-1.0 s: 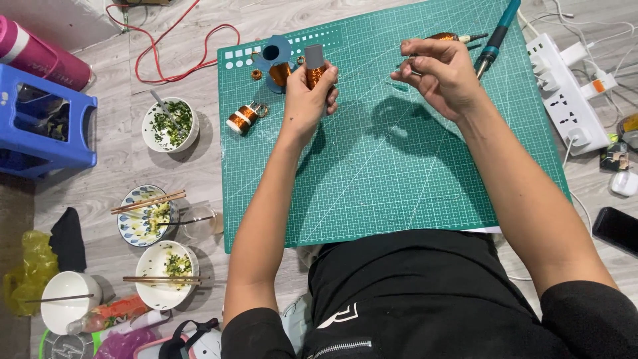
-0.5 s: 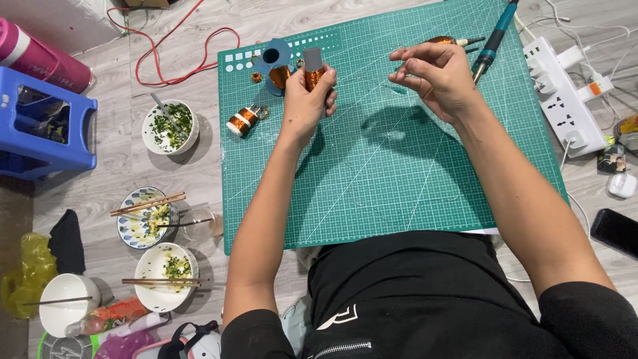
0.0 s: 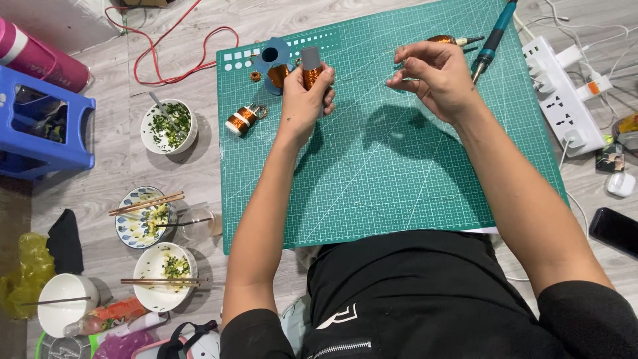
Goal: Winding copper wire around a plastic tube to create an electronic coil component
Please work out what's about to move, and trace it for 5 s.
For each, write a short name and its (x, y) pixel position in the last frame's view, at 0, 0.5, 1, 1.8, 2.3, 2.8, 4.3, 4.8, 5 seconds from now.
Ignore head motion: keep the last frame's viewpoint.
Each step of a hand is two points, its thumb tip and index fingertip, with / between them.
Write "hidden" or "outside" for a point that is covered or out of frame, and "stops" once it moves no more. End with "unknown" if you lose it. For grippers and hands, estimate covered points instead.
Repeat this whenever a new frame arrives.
gray plastic tube wound with copper wire: (311, 71) (297, 66) (299, 65) (305, 65) (303, 63) (309, 66) (307, 62) (291, 73) (249, 78)
left hand: (332, 70)/(331, 71) (318, 61)/(318, 62) (321, 60)/(320, 60) (326, 61)/(326, 61) (326, 59)/(324, 60) (331, 64)/(330, 65) (330, 60)/(329, 60) (314, 79)/(310, 81) (267, 87)/(262, 89)
right hand: (403, 63)/(400, 57) (408, 51)/(412, 57) (423, 46)/(434, 58) (437, 48)/(441, 34) (428, 27)/(421, 44) (451, 36)/(433, 35) (434, 39)/(432, 43) (394, 115)/(429, 134) (406, 148)/(453, 163)

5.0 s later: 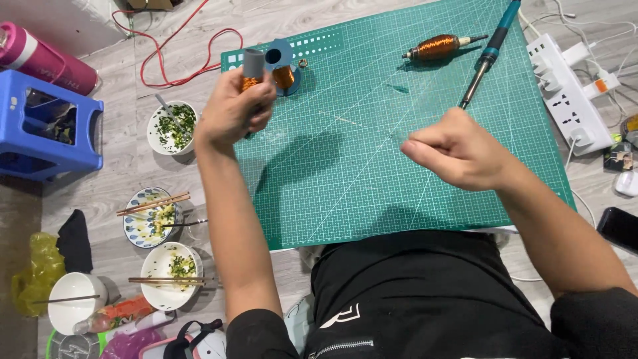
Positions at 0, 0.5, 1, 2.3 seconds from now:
gray plastic tube wound with copper wire: (252, 78) (176, 86) (100, 110) (353, 108)
left hand: (270, 86)/(266, 89) (193, 91)/(189, 86) (115, 109)/(115, 110) (369, 124)/(363, 126)
right hand: (408, 149)/(455, 163) (562, 129)/(597, 154) (594, 84)/(620, 114) unknown

